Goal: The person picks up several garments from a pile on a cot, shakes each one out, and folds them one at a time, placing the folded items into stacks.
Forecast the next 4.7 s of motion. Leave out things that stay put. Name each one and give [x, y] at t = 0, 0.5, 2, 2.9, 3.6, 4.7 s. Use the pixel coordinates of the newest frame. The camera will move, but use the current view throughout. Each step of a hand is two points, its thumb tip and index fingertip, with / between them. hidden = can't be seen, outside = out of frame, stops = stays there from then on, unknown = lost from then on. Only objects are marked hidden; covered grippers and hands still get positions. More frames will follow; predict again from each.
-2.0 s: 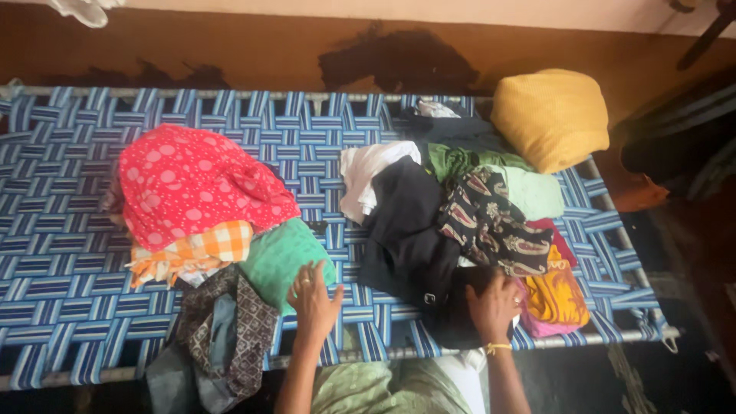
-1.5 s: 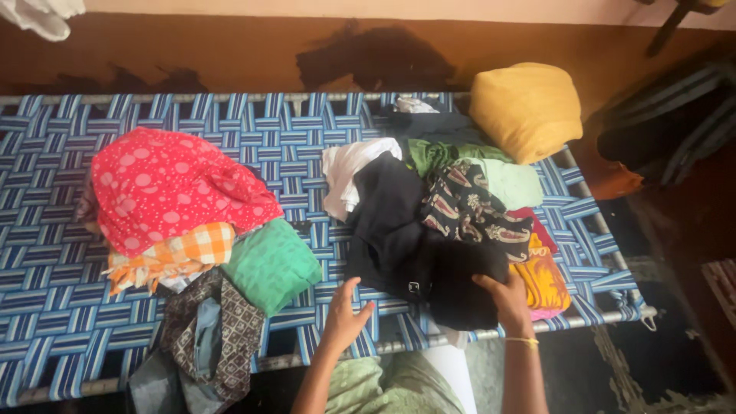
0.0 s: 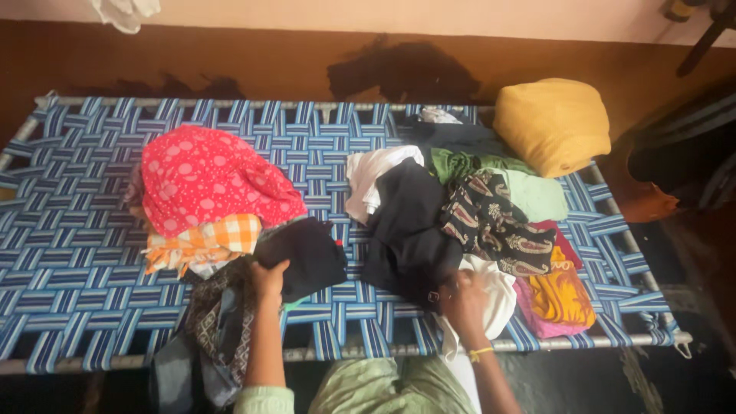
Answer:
white collared shirt: [486, 297] [482, 294] [399, 275] [432, 294] [428, 275] [451, 271]
left hand: [290, 256]/[265, 247] [306, 258]/[279, 245] [371, 271]/[358, 228] [423, 235]/[419, 221] [376, 300]/[396, 292] [409, 273]/[412, 247]
right hand: [442, 289]/[451, 268] [492, 293]/[496, 281] [423, 272]/[411, 266] [428, 263]/[441, 214] [430, 324]/[407, 309] [518, 241]/[518, 229]

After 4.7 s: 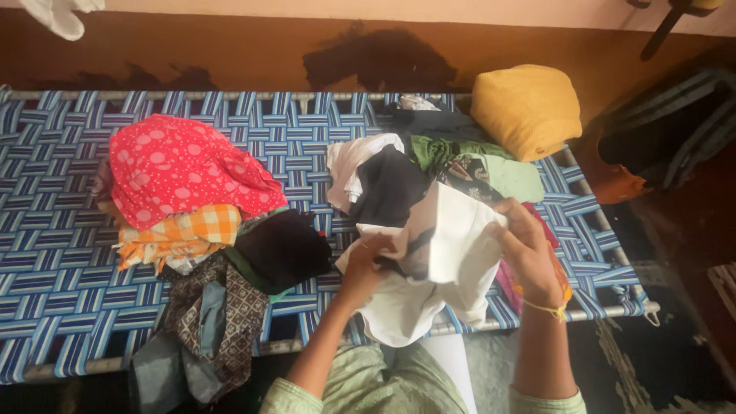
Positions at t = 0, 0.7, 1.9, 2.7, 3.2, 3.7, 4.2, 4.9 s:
white collared shirt: [428, 262] [424, 276] [402, 245] [413, 238] [436, 155] [481, 135] [423, 170] [396, 237]
left hand: [389, 268]/[390, 242] [420, 282]/[416, 260] [372, 194]/[352, 175] [357, 176]/[353, 158] [411, 216]/[388, 191] [287, 190]/[277, 167] [197, 149]/[190, 121] [275, 231]/[274, 203]
right hand: [490, 228]/[489, 216] [501, 241]/[487, 225] [464, 193]/[481, 176] [440, 134]/[460, 97] [472, 30]/outside outside outside [571, 267]/[574, 262]

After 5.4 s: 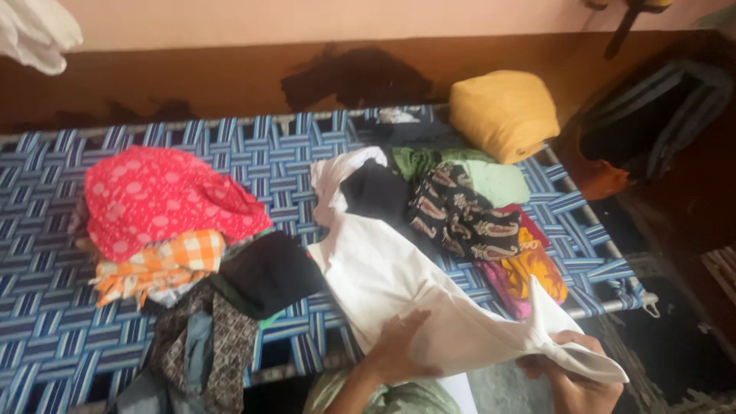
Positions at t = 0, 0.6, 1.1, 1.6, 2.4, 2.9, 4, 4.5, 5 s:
white collared shirt: [420, 301] [373, 292] [370, 324] [364, 298] [368, 299] [287, 220] [263, 246] stops
black paisley-print garment: [462, 216] [462, 216] [462, 216] [462, 216] [462, 216] [462, 216] [462, 216] [449, 197] [411, 143]
left hand: [434, 371]/[422, 315] [404, 359]/[404, 342] [348, 319]/[353, 310] [354, 313]/[321, 308] [362, 311]/[360, 308] [282, 252]/[284, 250] [357, 328]/[341, 306] stops
right hand: [545, 349]/[550, 339] [408, 312]/[402, 275] [425, 345]/[415, 335] [370, 345]/[361, 296] [388, 333]/[368, 299] [389, 325]/[407, 286] [436, 268]/[438, 248] [456, 226]/[458, 208] [457, 172]/[452, 154]

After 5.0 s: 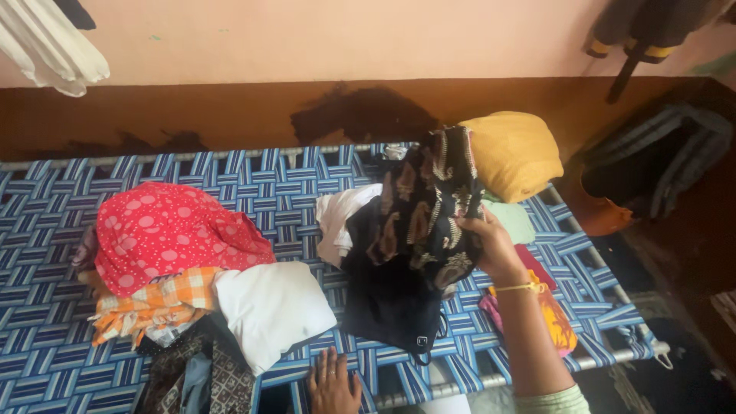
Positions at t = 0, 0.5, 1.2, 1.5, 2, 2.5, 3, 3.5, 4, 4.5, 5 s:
black paisley-print garment: [423, 209] [380, 269] [403, 280] [408, 276] [410, 279] [415, 309] [413, 297] [381, 307] [360, 289] [350, 307] [346, 308]
left hand: [356, 378]/[341, 358] [373, 337]/[367, 318] [338, 301]/[332, 281] [347, 297]/[349, 289] [356, 303]/[351, 280] [310, 289]/[320, 295] [343, 341]/[349, 321] [297, 311]/[294, 291] [263, 273]/[255, 276] [253, 289]/[247, 291] [251, 285]/[243, 284]
right hand: [462, 221]/[456, 203] [442, 228]/[429, 220] [404, 296]/[401, 271] [390, 314]/[389, 255] [443, 282]/[441, 257] [358, 409]/[348, 388] [374, 377]/[370, 308] [434, 323]/[426, 299] [461, 265]/[464, 252] [423, 318]/[429, 284] [455, 286]/[451, 278]

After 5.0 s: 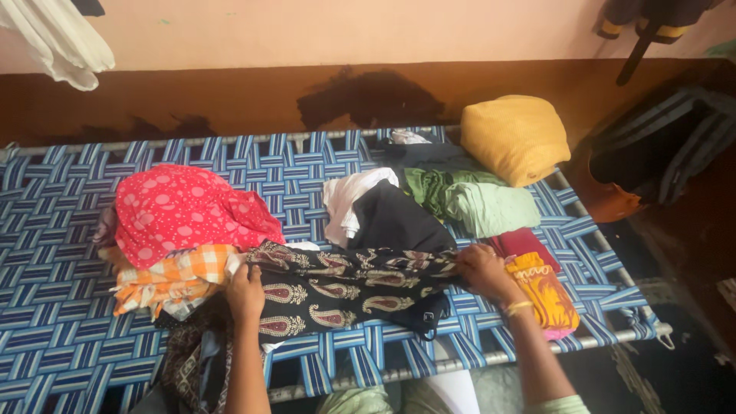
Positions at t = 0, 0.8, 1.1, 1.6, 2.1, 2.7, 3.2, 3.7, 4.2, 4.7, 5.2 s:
black paisley-print garment: [351, 285] [353, 284] [352, 273] [345, 281] [319, 280] [304, 279] [278, 264] [273, 271] [266, 284] [268, 286] [259, 287]
black garment with buckle straps: [397, 221] [397, 221] [397, 221] [397, 221] [397, 221] [397, 221] [397, 221] [397, 221] [387, 239] [396, 241] [394, 253]
left hand: [258, 263]/[251, 262] [256, 268]/[246, 271] [252, 272]/[245, 277] [255, 273]/[247, 279] [259, 273]/[250, 275] [277, 276]/[261, 261] [246, 277]/[230, 272] [287, 276]/[263, 258] [305, 281]/[276, 254] [303, 281]/[274, 254] [358, 273]/[335, 247]
right hand: [459, 266]/[455, 258] [453, 290]/[450, 281] [448, 231]/[447, 228] [449, 249]/[449, 252] [361, 249]/[359, 229] [277, 346]/[260, 312] [310, 304]/[333, 255] [283, 328]/[279, 291] [366, 312]/[366, 280] [404, 288]/[399, 270] [428, 259]/[422, 240]

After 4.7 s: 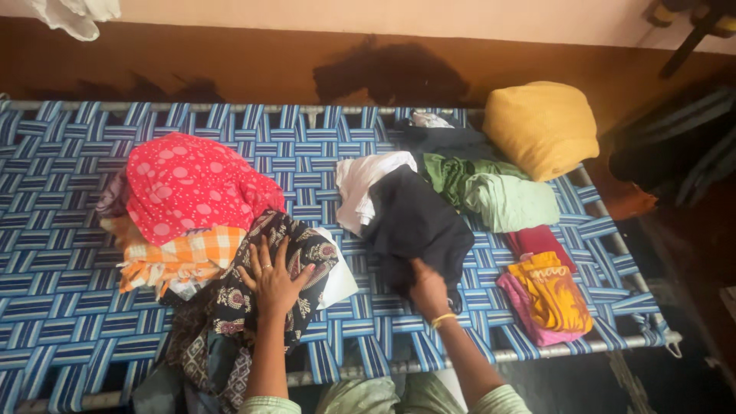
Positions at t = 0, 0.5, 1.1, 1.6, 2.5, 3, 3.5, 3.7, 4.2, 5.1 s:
black paisley-print garment: [279, 274] [291, 294] stops
black garment with buckle straps: [416, 236] [417, 251] [415, 247] [431, 250] [522, 287] [491, 267] [425, 318] [422, 324] [434, 311] [387, 316]
left hand: [313, 268]/[285, 237] [375, 267]/[352, 237] [419, 275]/[413, 257] [386, 275]/[368, 242] [365, 270]/[366, 261] [362, 267]/[368, 264] [395, 289]/[383, 276] [394, 297]/[377, 294] [352, 343]/[345, 317] [299, 300]/[296, 286]
right hand: [415, 281]/[411, 261] [448, 258]/[443, 236] [413, 308]/[428, 253] [495, 281]/[480, 254] [601, 306]/[611, 292] [590, 246]/[624, 227] [415, 301]/[402, 258] [400, 297]/[393, 279] [512, 231]/[502, 223] [405, 269]/[404, 259]

